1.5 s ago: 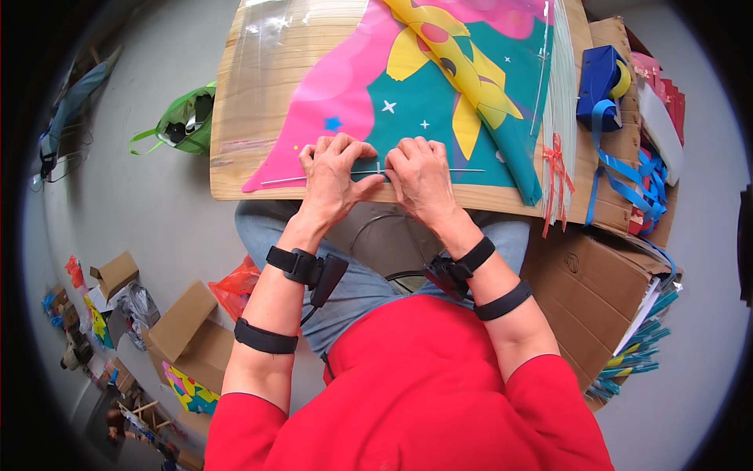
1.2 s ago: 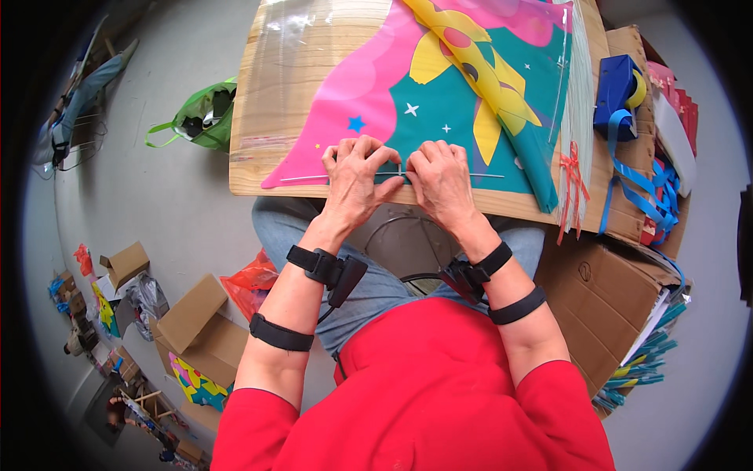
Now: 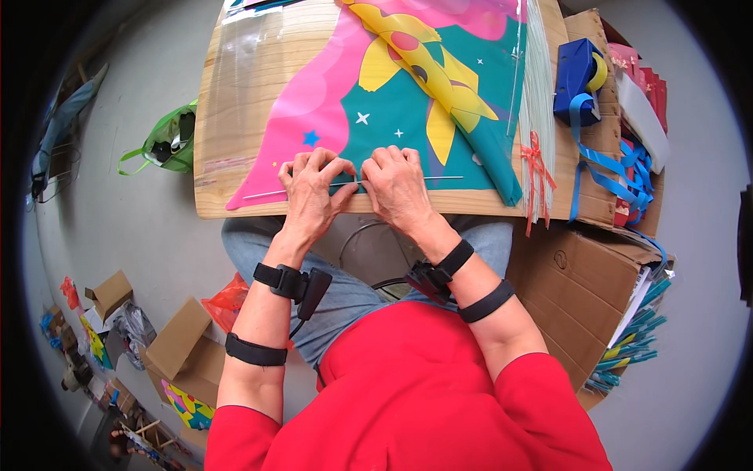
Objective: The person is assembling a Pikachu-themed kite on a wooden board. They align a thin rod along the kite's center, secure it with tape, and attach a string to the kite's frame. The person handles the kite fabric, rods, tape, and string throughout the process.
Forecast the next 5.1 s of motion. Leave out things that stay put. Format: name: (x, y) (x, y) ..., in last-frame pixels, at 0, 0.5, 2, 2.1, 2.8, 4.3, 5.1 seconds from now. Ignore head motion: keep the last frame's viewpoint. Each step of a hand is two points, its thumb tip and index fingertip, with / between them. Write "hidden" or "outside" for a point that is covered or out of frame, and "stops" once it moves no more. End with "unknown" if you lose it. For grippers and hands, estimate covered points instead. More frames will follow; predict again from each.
right hand: (372, 182)/(368, 175) (370, 182)/(372, 177) (475, 177)/(470, 175) stops

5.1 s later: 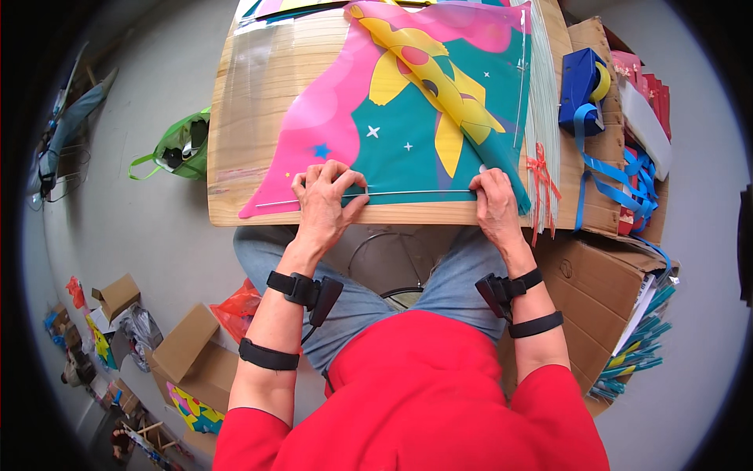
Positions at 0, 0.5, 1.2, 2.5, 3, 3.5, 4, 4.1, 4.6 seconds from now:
left hand: (364, 200)/(361, 186) (364, 201)/(362, 186) (361, 205)/(355, 178) (372, 297)/(371, 288) (411, 290)/(412, 279) (412, 287)/(416, 279) (413, 287)/(417, 278) (411, 285)/(414, 277) (462, 260)/(468, 252)
right hand: (484, 188)/(478, 187) (483, 188)/(477, 188) (491, 188)/(485, 184) (519, 233)/(521, 233) (545, 173)/(544, 173) (542, 148)/(543, 150) (524, 96)/(523, 98) (522, 97)/(520, 100) (552, 88)/(551, 91)

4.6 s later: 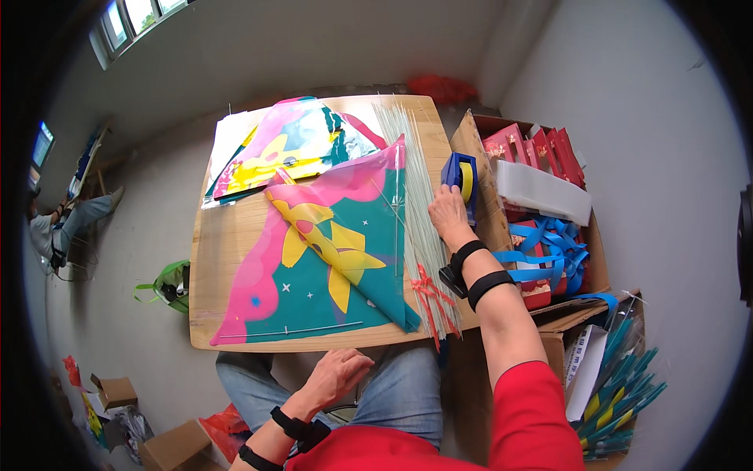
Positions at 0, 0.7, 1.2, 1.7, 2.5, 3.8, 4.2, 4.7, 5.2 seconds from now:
thin white kite rod: hidden (448, 155) (448, 325) (453, 307) (451, 309) (460, 307) (462, 309) (463, 311) (467, 346)
clear tape strip: hidden hidden hidden hidden (460, 213) (480, 313) (480, 338) (472, 341) (477, 337)
left hand: (367, 374)/(371, 368) (384, 351)/(387, 340) (437, 382)/(439, 377) (440, 371)/(440, 370) (444, 374)/(443, 377) (459, 364)/(458, 366) (463, 362)/(462, 365) (464, 362)/(463, 366) (448, 399)/(445, 402)
right hand: (436, 207)/(438, 209) (467, 191)/(470, 188) (447, 358)/(448, 357) (462, 333)/(462, 321) (461, 208)/(465, 217) (481, 370)/(483, 363) (481, 394)/(481, 392) (469, 400)/(469, 400) (479, 400)/(478, 399)

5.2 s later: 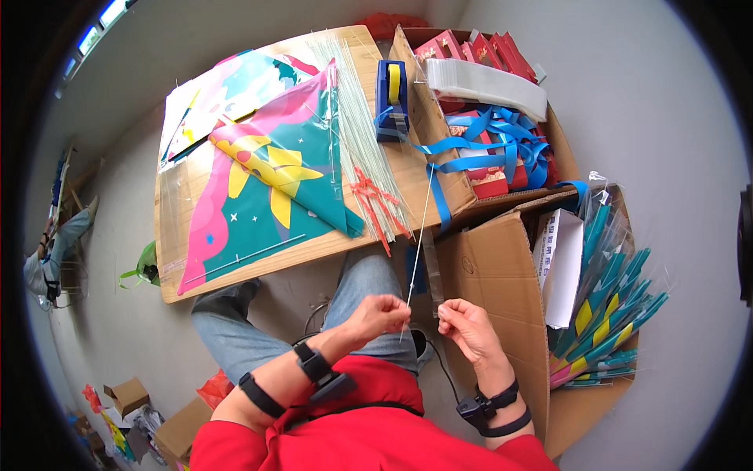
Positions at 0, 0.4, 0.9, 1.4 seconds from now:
thin white kite rod: (419, 247) (379, 242) (341, 215) hidden
clear tape strip: (426, 233) (435, 222) (434, 210) (430, 211)
left hand: (408, 309)/(406, 314) (361, 325)/(360, 330) (334, 279)/(333, 285) (379, 140)/(367, 132)
right hand: (441, 306)/(441, 307) (461, 304)/(461, 303) (461, 310)/(462, 309) (455, 321)/(458, 319)

